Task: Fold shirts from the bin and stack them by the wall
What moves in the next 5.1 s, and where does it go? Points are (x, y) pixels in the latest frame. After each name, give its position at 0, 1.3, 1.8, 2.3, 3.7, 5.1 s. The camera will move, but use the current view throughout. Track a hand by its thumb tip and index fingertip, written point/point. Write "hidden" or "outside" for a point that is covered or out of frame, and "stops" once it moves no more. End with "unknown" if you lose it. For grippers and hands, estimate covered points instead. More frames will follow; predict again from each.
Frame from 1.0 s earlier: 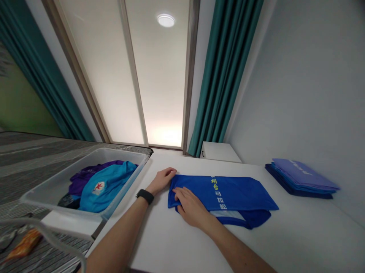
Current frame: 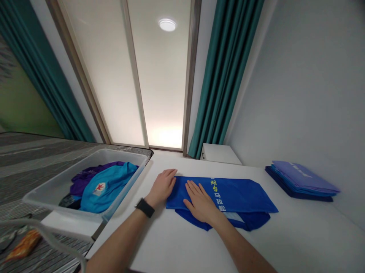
left hand: (174, 179)/(178, 171) (185, 192)/(185, 179) (186, 193)/(186, 179) (194, 203)/(194, 186) (175, 178)/(175, 170) (188, 189)/(187, 177)
right hand: (184, 199)/(185, 184) (195, 189)/(197, 178) (200, 186)/(203, 177) (204, 188)/(203, 178) (203, 188)/(206, 178) (226, 189)/(227, 179)

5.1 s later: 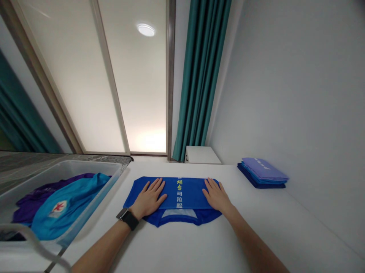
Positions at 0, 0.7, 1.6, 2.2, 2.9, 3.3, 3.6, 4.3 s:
left hand: (166, 195)/(166, 183) (170, 194)/(171, 183) (231, 206)/(229, 206) (217, 179)/(220, 179) (221, 192)/(224, 188) (220, 211)/(225, 207) (219, 211)/(223, 207) (185, 190)/(186, 180)
right hand: (203, 190)/(205, 180) (215, 183)/(212, 178) (231, 177)/(223, 176) (234, 177)/(228, 176) (220, 175)/(216, 176) (212, 178)/(211, 175) (213, 177)/(211, 178) (198, 187)/(197, 178)

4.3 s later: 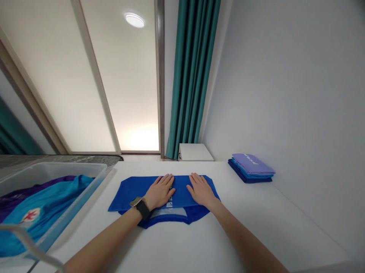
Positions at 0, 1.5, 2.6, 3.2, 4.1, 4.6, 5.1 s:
left hand: (175, 189)/(176, 179) (134, 177)/(133, 180) (149, 186)/(150, 176) (157, 196)/(159, 182) (144, 187)/(147, 178) (144, 177)/(148, 175) (136, 183)/(135, 183)
right hand: (188, 185)/(188, 176) (172, 201)/(169, 189) (174, 199)/(170, 187) (189, 193)/(193, 182) (204, 183)/(203, 176) (205, 177)/(203, 176) (205, 181)/(205, 182)

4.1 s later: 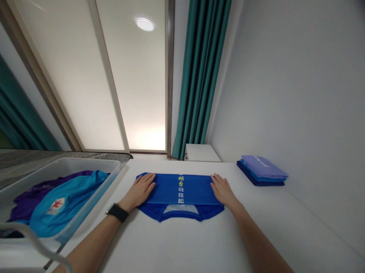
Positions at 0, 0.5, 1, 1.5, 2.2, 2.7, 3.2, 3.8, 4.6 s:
royal blue printed T-shirt: (181, 194) (181, 194) (180, 194) (181, 172) (181, 173) (181, 173) (181, 173) (182, 175) (184, 193)
left hand: (154, 183)/(157, 176) (154, 174)/(157, 173) (147, 179)/(146, 180) (149, 158)/(149, 157) (145, 181)/(148, 181) (148, 181)/(147, 183) (177, 173)/(177, 165) (182, 177)/(181, 169) (174, 193)/(173, 181)
right hand: (212, 183)/(211, 176) (213, 177)/(211, 176) (213, 181)/(213, 182) (216, 162)/(214, 162) (221, 184)/(216, 182) (219, 183)/(216, 183) (189, 171)/(189, 165) (183, 176)/(185, 168) (184, 193)/(186, 181)

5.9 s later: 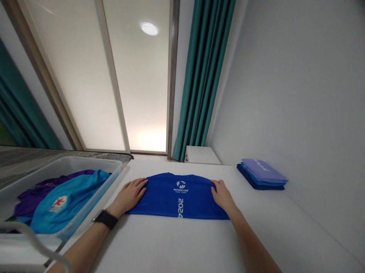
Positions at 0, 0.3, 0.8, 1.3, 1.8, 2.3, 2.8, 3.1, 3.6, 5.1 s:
left hand: (146, 188)/(149, 181) (146, 181)/(149, 177) (145, 181)/(149, 177) (146, 183)/(149, 182) (144, 184)/(147, 179) (138, 188)/(138, 189) (144, 182)/(142, 184) stops
right hand: (213, 186)/(211, 181) (215, 186)/(211, 180) (211, 184)/(207, 175) (210, 183)/(205, 182) (212, 184)/(208, 180) (215, 189)/(214, 188) (212, 183)/(212, 185) (208, 185)/(207, 184) (212, 184)/(210, 180) (212, 187)/(209, 184)

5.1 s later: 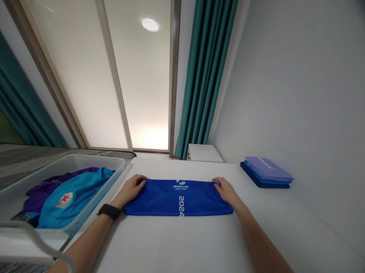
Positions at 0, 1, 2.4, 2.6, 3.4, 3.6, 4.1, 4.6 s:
left hand: (146, 182)/(147, 180) (145, 179)/(145, 182) (217, 183)/(216, 182) (217, 183)/(215, 183) (193, 179)/(192, 178) (180, 178)/(179, 179) (183, 188)/(181, 182) (178, 180)/(175, 182)
right hand: (216, 185)/(212, 182) (215, 184)/(212, 184) (222, 197)/(226, 203) (222, 199)/(225, 204) (220, 191)/(216, 188) (207, 185)/(203, 182) (190, 185)/(190, 182) (194, 179)/(195, 182)

